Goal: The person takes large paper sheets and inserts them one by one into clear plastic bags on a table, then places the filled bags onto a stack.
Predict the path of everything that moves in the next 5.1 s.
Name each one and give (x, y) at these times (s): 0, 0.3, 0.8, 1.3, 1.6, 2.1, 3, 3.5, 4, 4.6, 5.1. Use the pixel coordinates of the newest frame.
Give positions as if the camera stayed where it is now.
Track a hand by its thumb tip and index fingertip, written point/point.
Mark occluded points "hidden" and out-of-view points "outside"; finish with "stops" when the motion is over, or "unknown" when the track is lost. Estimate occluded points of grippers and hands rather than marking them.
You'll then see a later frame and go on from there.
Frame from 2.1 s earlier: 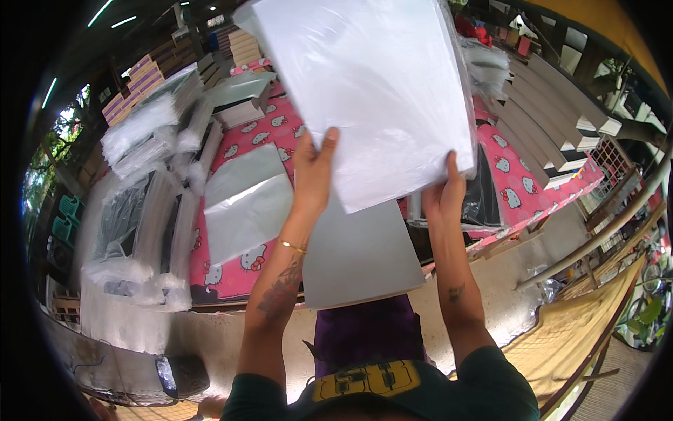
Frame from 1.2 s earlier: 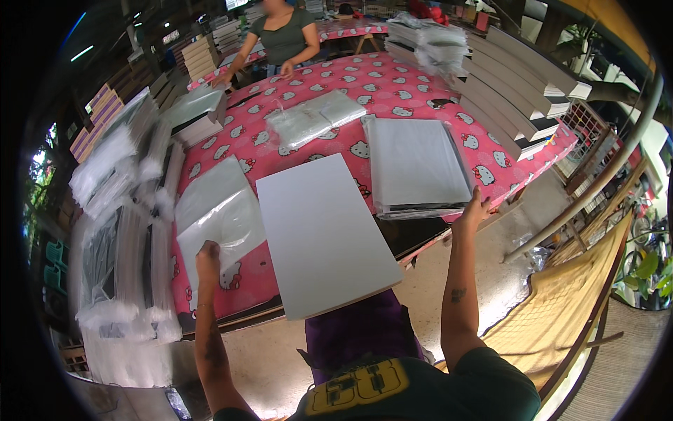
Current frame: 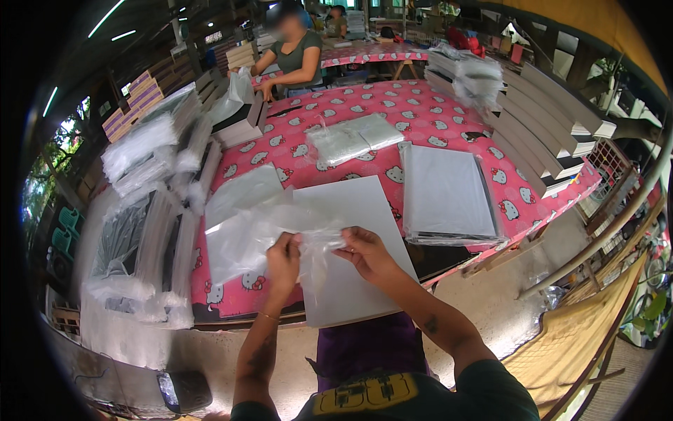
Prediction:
clear plastic bag: (282, 234) (337, 227) (416, 203) (400, 220) (312, 260) (309, 250) (318, 271) (348, 281) (353, 283) (366, 254) (391, 282)
clear plastic bag: (268, 234) (286, 240) (329, 256) (251, 243) (255, 238) stops
left hand: (298, 237)/(296, 242) (240, 224)/(243, 230) (301, 243)/(304, 247) (253, 265)/(243, 252) (309, 247)/(309, 244) (310, 248)/(305, 247) (293, 251)/(288, 252) (286, 261)/(287, 257) (274, 286)/(280, 279) (298, 273)/(287, 269) (306, 299)/(313, 292)
right hand: (347, 232)/(341, 232) (418, 199)/(411, 201) (454, 177)/(444, 178) (432, 204)/(423, 198) (358, 251)/(355, 246) (360, 258)/(356, 257) (344, 273)/(340, 269) (387, 242)/(362, 241) (398, 270)/(384, 261) (419, 260)/(428, 249) (456, 276)/(422, 277)

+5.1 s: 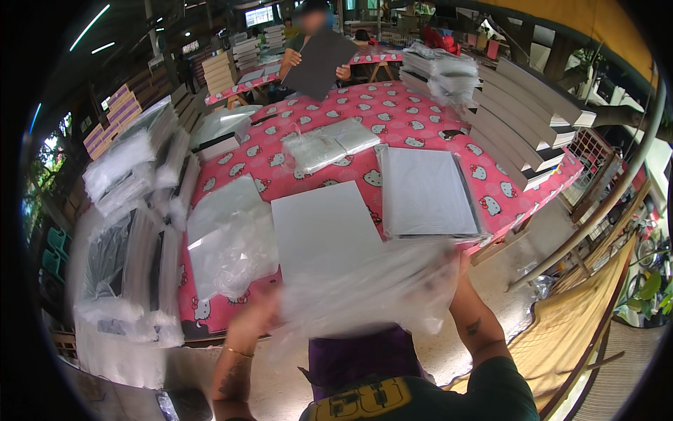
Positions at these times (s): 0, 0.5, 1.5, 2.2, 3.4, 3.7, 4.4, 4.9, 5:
large white-and-black paper sheet: (331, 250) (331, 250) (339, 275) (310, 155) (436, 191) (429, 193) (436, 193) stops
clear plastic bag: (368, 289) (327, 320) (357, 339) (309, 155) (436, 191) (428, 193) (436, 193) stops
clear plastic bag: (238, 253) (238, 253) (238, 253) (238, 253) (238, 253) (238, 253) (246, 225) (292, 218) (295, 212)
left hand: (292, 309)/(300, 301) (242, 308)/(257, 298) (295, 350)/(286, 334) (265, 237)/(268, 232) (405, 227)/(402, 221) (406, 241)/(403, 238) (223, 187)/(228, 198) (236, 190)/(223, 187) (309, 226)/(293, 208)
right hand: (440, 278)/(406, 281) (428, 305)/(413, 312) (426, 309)/(425, 306) (382, 202)/(376, 201) (473, 230)/(482, 216) (472, 240)/(482, 229) (275, 246)/(266, 222) (331, 194)/(330, 180) (327, 192)/(325, 178)

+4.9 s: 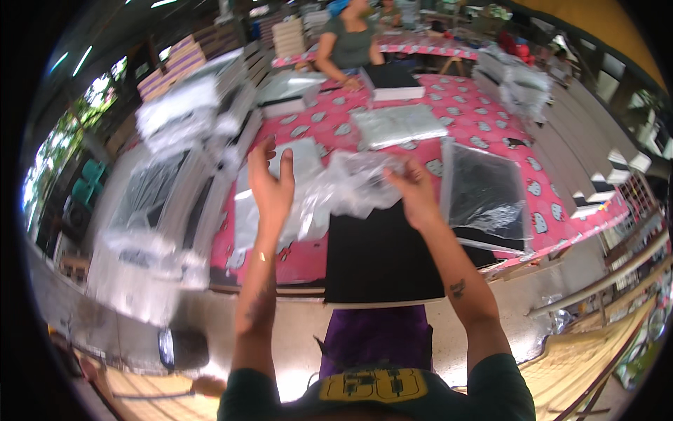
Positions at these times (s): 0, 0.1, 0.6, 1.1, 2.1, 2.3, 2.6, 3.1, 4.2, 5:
clear plastic bag: (342, 187) (345, 182) (380, 223) (372, 201) (350, 212) (395, 240) (385, 251) (365, 316) (352, 152) (326, 78)
large white-and-black paper sheet: (381, 247) (381, 247) (381, 247) (381, 247) (381, 247) (381, 247) (381, 247) (381, 240) (362, 151) (331, 77)
left hand: (290, 148)/(276, 144) (363, 197)/(349, 177) (326, 246)/(328, 244) (266, 188)/(283, 175) (260, 229)/(303, 205) (303, 259)/(334, 254) (298, 262)/(308, 256) (310, 313)/(308, 300) (233, 159)/(244, 133) (292, 133)/(291, 124)
right hand: (387, 170)/(388, 157) (385, 167)/(384, 153) (461, 159)/(429, 175) (458, 164)/(434, 164) (443, 204)/(430, 192) (474, 219)/(461, 202) (475, 231)/(453, 231) (438, 313)/(443, 288) (499, 160)/(480, 133) (457, 194)/(447, 186)

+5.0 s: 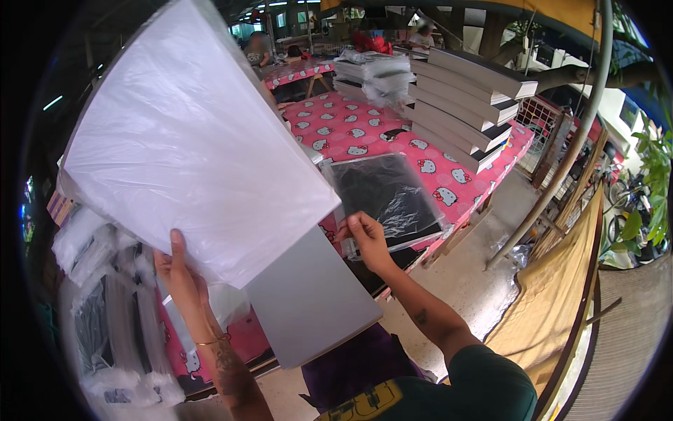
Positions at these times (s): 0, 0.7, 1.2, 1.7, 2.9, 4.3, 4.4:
clear plastic bag: (200, 153) (365, 182) (379, 202) (388, 196) stops
large white-and-black paper sheet: (200, 153) (365, 183) (379, 202) (388, 196) stops
clear plastic bag: (210, 310) (210, 310) (210, 310) (198, 285) hidden (66, 299) (81, 288)
left hand: (176, 232)/(174, 222) (334, 246)/(341, 250) (203, 313)/(200, 308) (177, 289)/(178, 291) (245, 289)/(241, 286) (192, 306)/(187, 297) (195, 312)/(191, 305)
right hand: (349, 219)/(338, 215) (425, 201)/(430, 197) (427, 215)/(440, 215) (347, 246)/(343, 239) (433, 247)/(439, 226) (307, 335)/(294, 309) (308, 339)/(294, 313)

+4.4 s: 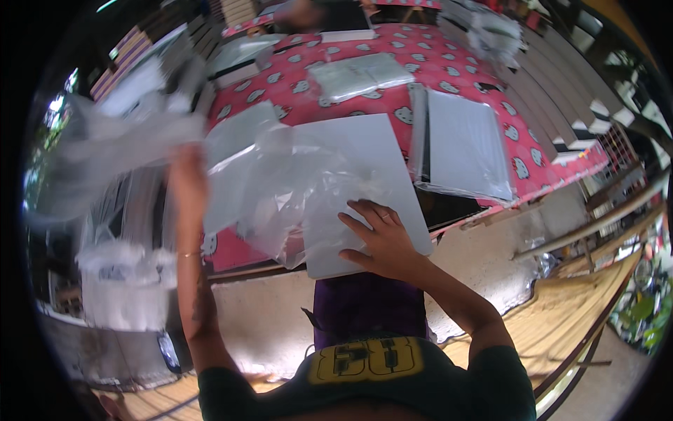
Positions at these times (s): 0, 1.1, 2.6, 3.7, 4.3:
large white-and-black paper sheet: (360, 189) (360, 189) (360, 189) (360, 189) (362, 237)
clear plastic bag: (303, 202) (355, 195) (359, 192) (367, 286) (382, 285)
clear plastic bag: (110, 147) (233, 205) stops
left hand: (234, 191)/(231, 183) (343, 201)/(338, 195) (281, 217)/(279, 197) (301, 289)/(302, 274) (259, 287)/(251, 260)
right hand: (349, 251)/(347, 219) (409, 185)/(407, 192) (438, 200)/(450, 198) (432, 275)/(429, 253) (488, 245)/(473, 228)

